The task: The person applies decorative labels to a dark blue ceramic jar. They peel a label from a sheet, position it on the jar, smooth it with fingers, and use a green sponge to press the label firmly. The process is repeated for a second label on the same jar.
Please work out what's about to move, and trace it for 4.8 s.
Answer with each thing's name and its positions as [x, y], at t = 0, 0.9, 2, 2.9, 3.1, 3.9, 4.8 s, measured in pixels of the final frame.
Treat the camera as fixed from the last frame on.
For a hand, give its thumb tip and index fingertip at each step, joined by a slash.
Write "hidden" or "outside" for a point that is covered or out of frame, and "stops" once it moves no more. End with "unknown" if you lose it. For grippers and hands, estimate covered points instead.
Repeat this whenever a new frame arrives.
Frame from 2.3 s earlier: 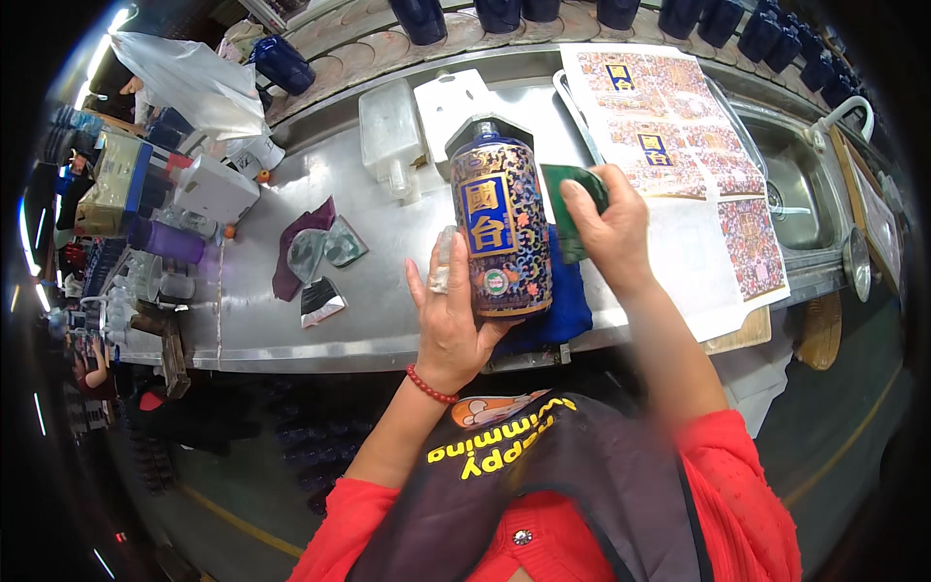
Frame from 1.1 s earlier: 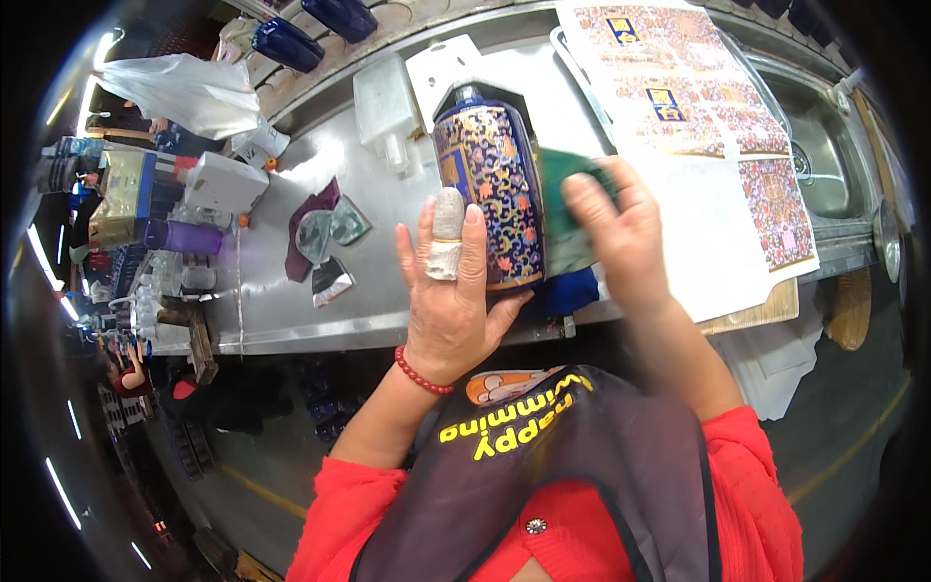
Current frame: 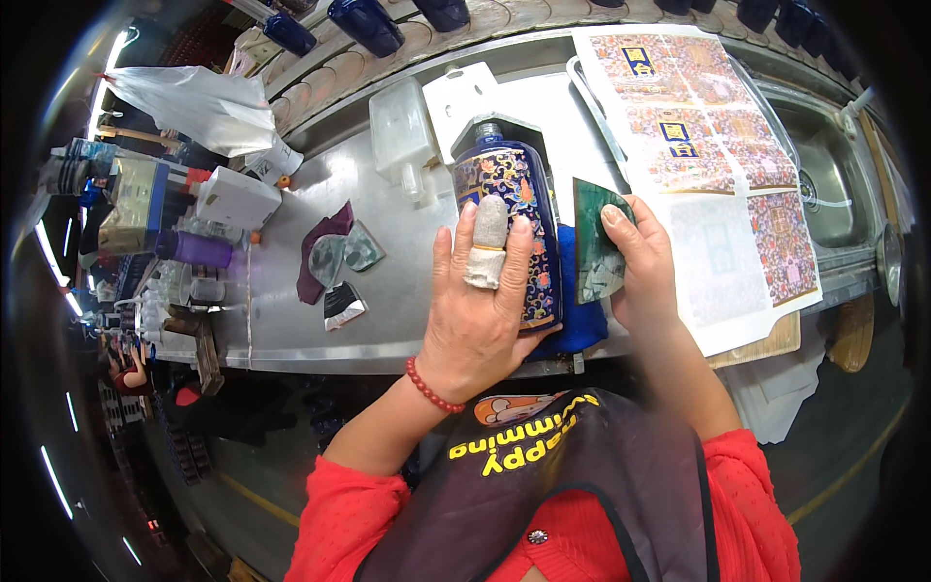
green sponge scraper: [598, 240] [569, 261] [569, 262] [578, 254] [516, 252] [539, 342] [518, 186]
left hand: [551, 333]/[524, 221] [580, 361]/[523, 232] [505, 321]/[442, 202] [529, 344]/[513, 289] [525, 325]/[471, 256] [534, 320]/[472, 237] [539, 321]/[458, 243]
right hand: [604, 212]/[595, 210] [564, 230]/[566, 234] [564, 231]/[562, 233] [567, 220]/[563, 221] [517, 236]/[526, 217] [571, 342]/[548, 335] [552, 215]/[534, 201]

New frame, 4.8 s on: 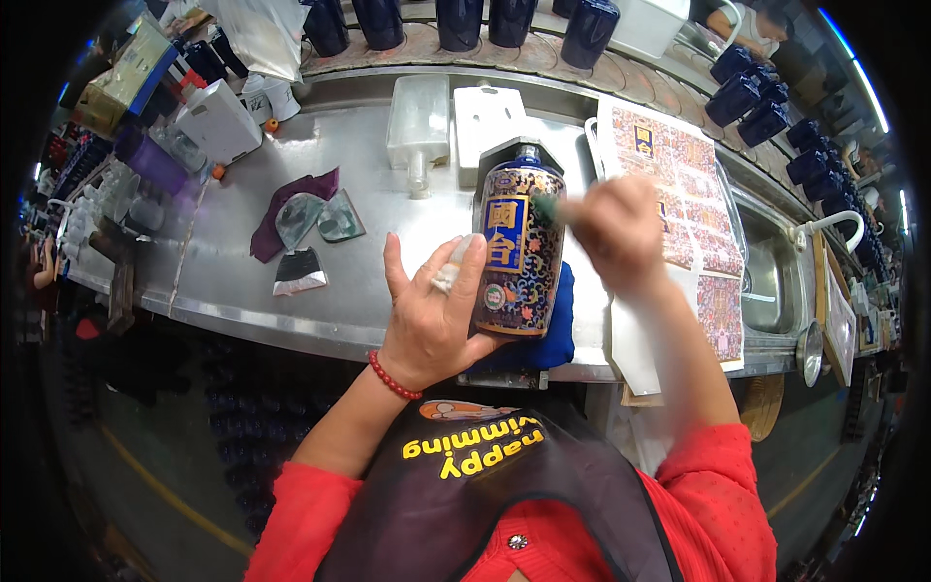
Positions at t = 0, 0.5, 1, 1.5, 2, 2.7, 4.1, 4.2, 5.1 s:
green sponge scraper: [550, 208] [544, 312] [550, 185] [594, 246] [560, 354] [571, 306] [585, 277] stops
left hand: [515, 334]/[475, 240] [506, 334]/[473, 255] [518, 343]/[473, 248] [516, 341]/[474, 243] [515, 343]/[472, 242] [521, 351]/[475, 237] [536, 280]/[497, 176] [533, 269]/[497, 174] [554, 265]/[539, 178]
right hand: [567, 242]/[562, 226] [546, 304]/[541, 283] [547, 164]/[555, 151] [574, 284]/[576, 264] [564, 342]/[559, 326] [571, 330]/[571, 317] [593, 256]/[588, 260] stops

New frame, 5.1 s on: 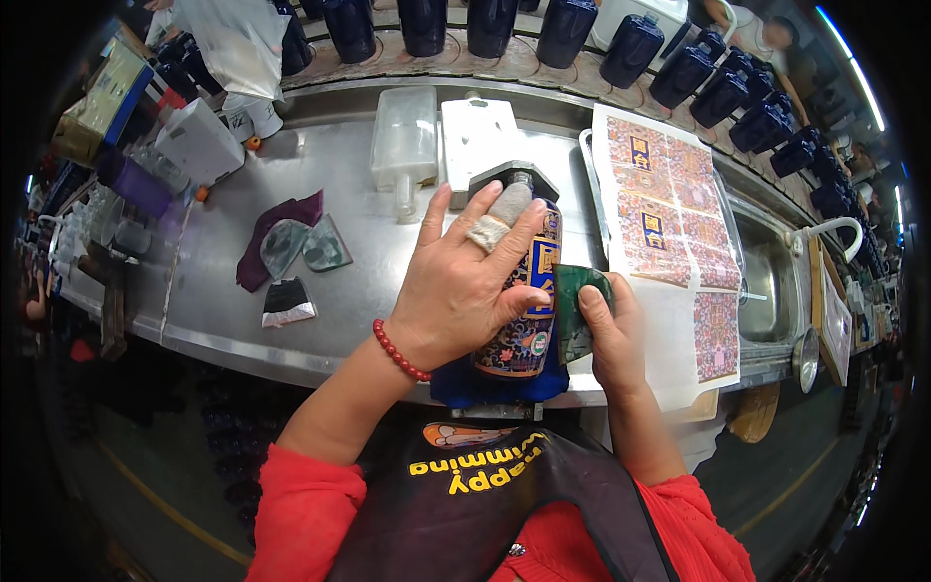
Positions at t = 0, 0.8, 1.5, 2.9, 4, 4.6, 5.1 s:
green sponge scraper: [580, 310] [581, 254] [546, 318] [594, 352] [574, 344] stops
left hand: [550, 304]/[533, 208] [511, 351]/[495, 267] [500, 364]/[465, 285] [505, 375]/[469, 288] [551, 402]/[508, 311] [556, 363]/[485, 259] [549, 347]/[494, 236]
right hand: [586, 285]/[578, 289] [577, 274]/[579, 252] [559, 344]/[541, 330] [583, 356]/[596, 344] [577, 328]/[577, 323] stops

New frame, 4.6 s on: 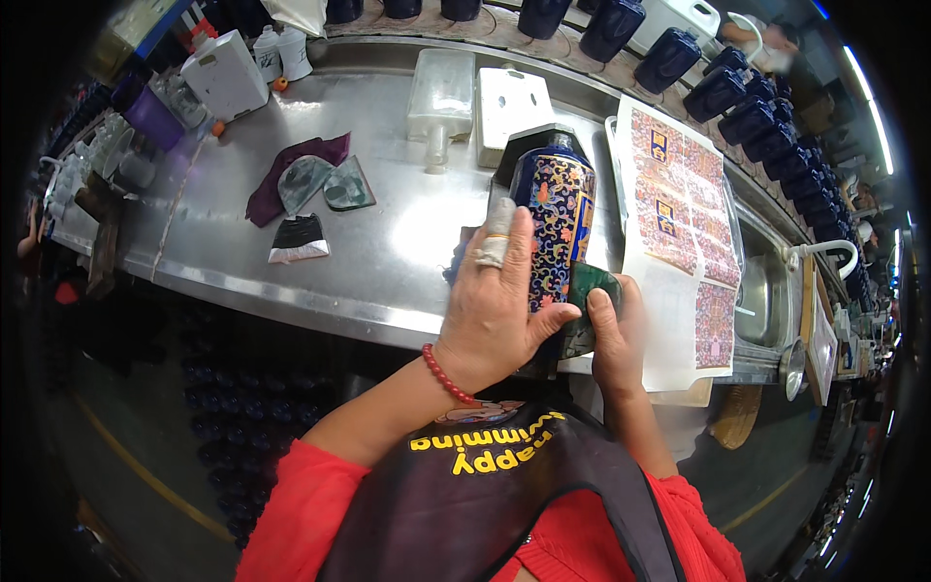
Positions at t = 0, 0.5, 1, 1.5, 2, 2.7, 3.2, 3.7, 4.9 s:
green sponge scraper: [589, 306] [588, 310] [588, 313] [584, 313] [587, 310] [590, 305] [602, 297] [567, 338] [523, 306]
left hand: [581, 317]/[523, 207] [577, 299]/[533, 187] [581, 280]/[534, 173] [592, 262]/[554, 155] [584, 290]/[568, 179] [541, 335]/[532, 233] [520, 356]/[521, 282] [514, 314]/[497, 235] [537, 330]/[501, 227]
right hand: [594, 289]/[591, 283] [592, 293]/[590, 287] [590, 296]/[588, 289] [587, 296]/[585, 290] [590, 293]/[589, 285] [595, 287]/[590, 284] [601, 279]/[602, 271] [565, 345]/[568, 325] [549, 280]/[533, 264]

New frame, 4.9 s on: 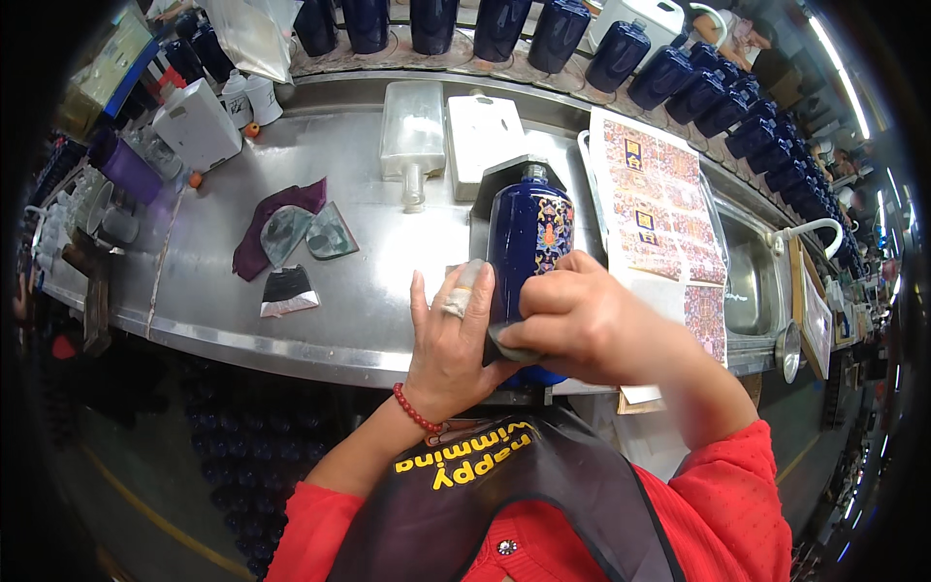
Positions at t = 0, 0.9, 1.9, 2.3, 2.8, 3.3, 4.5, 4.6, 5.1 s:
dark blue ceramic jar: [529, 255] [518, 267] [514, 262] [513, 260] [517, 263] [515, 265] [506, 263] stops
green sponge scraper: [512, 345] [552, 228] [557, 278] [563, 318] [555, 286] [582, 270] hidden hidden hidden
floral decal label with gold characters: [706, 320] [706, 320] [706, 320] [706, 320] [706, 320] [706, 320] [703, 327] [704, 325] [730, 319]
left hand: [529, 359]/[483, 265] [519, 363]/[470, 271] [516, 364]/[470, 271] [513, 361]/[466, 267] [523, 353]/[527, 272] [517, 361]/[493, 268] [504, 345]/[456, 255] stops
right hand: [535, 315]/[518, 303] [563, 260]/[565, 245] [584, 253]/[578, 241] [570, 304]/[566, 289] [570, 274]/[570, 255] [596, 249]/[594, 231] [703, 291]/[710, 297] [703, 288]/[709, 294] [746, 289]/[748, 293]

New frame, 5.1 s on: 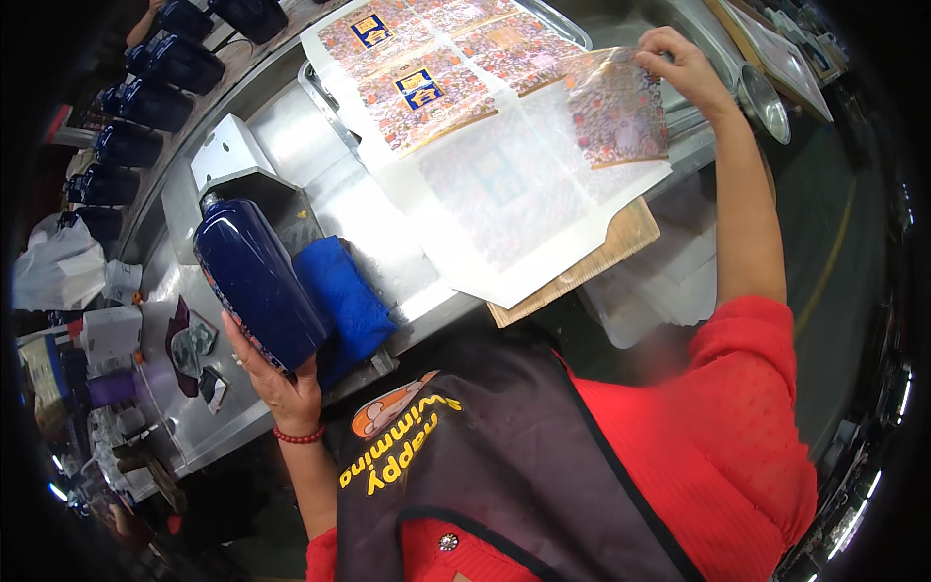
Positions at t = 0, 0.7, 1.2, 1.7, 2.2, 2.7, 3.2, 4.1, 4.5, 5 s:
dark blue ceramic jar: [259, 282] [270, 276] [272, 271] [278, 265] [278, 265] [278, 265] [261, 281] [273, 266] stops
floral decal label with gold characters: [617, 108] [660, 83] [615, 11] [298, 244] [273, 310] [301, 266] [307, 257] [347, 202] [360, 195] [402, 176]
left hand: [315, 343]/[224, 315] [339, 349]/[238, 311] [326, 360]/[241, 307] [223, 311]/[171, 234] [198, 303]/[207, 303] [227, 246]/[235, 249] [245, 306]/[212, 264] [285, 351]/[241, 290] [288, 345]/[230, 288] unknown
right hand: [638, 55]/[648, 58] [673, 64]/[678, 62] outside [233, 209]/[228, 186] [242, 240]/[264, 209] [272, 193]/[297, 180] [281, 176]/[306, 179] [324, 179]/[319, 179] [327, 165]/[326, 158] [333, 167]/[331, 162]

